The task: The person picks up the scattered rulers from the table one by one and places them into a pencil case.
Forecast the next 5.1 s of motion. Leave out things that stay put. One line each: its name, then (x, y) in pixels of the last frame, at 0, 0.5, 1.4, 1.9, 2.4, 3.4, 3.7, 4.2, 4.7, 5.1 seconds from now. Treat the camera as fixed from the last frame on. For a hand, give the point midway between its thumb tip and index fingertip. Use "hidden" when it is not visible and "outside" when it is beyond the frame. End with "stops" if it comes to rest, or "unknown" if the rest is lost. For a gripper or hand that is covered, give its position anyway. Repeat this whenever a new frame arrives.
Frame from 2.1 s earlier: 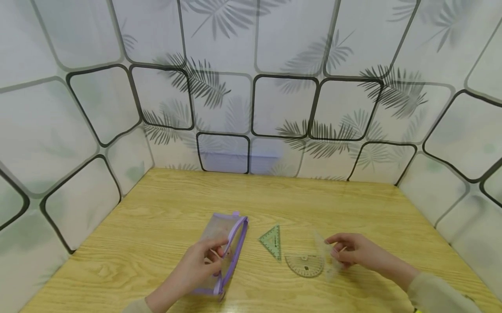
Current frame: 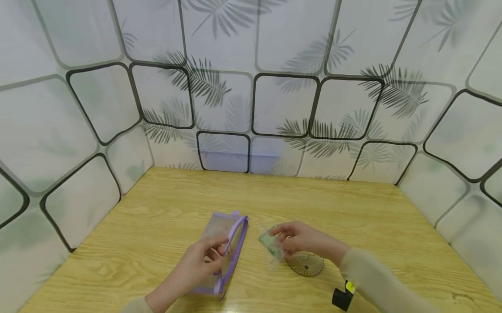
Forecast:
clear triangle ruler: (274, 250) (258, 250) (241, 248) hidden hidden hidden hidden hidden hidden hidden
right hand: (275, 239) (259, 239) (241, 238) (233, 240) (226, 247) (223, 250) (225, 249) (231, 247) (237, 246) (242, 245)

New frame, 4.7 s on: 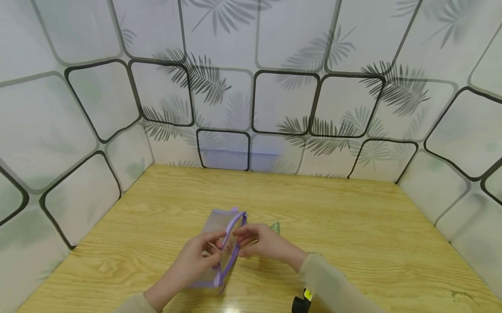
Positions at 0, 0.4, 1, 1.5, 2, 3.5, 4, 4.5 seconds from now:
right hand: (236, 243) (242, 243) (252, 243) (261, 240) (269, 239) (288, 244) (292, 247) (292, 251)

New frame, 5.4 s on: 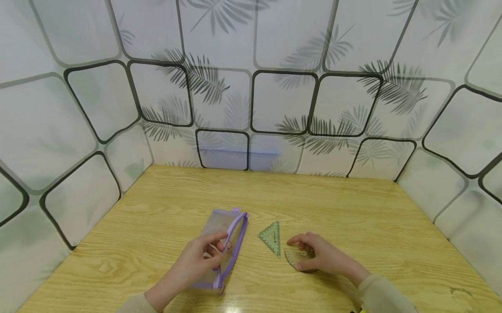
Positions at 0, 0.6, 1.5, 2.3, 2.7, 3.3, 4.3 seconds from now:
semicircular protractor: (302, 260) (303, 258) (308, 263) (306, 262) (304, 263) (298, 263) (279, 258)
right hand: (291, 253) (291, 254) (294, 253) (296, 248) (294, 248) (288, 247) (274, 239)

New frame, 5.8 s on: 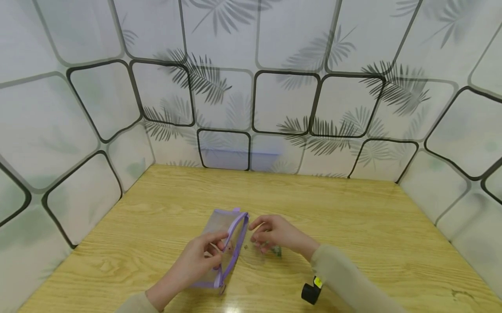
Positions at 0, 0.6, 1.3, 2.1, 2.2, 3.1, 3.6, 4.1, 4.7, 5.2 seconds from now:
right hand: (252, 232) (244, 230) (235, 235) (225, 239) (225, 239) (232, 234) (237, 232) (242, 229) (251, 225) (260, 223)

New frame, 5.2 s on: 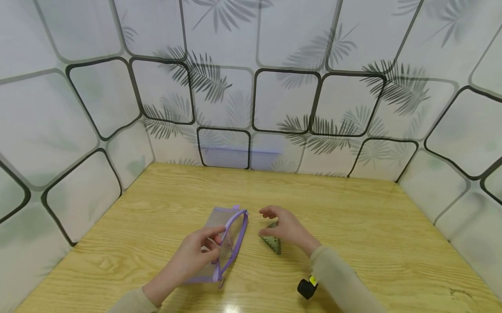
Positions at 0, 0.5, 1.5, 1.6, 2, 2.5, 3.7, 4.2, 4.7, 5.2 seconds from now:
right hand: (259, 221) (264, 222) (266, 230) (267, 231) (267, 234) (268, 237) (271, 239) (273, 240) stops

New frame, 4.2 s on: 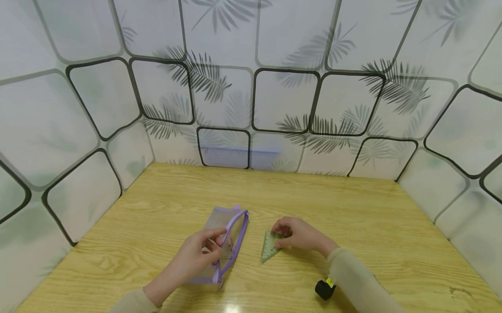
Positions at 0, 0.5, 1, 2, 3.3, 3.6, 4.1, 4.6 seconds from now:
green triangle ruler: (271, 244) (268, 243) (267, 241) (266, 235) (247, 235) (243, 235) (236, 235) (231, 235)
right hand: (273, 239) (274, 238) (274, 236) (272, 229) (251, 226) (247, 226) (241, 227) (236, 229)

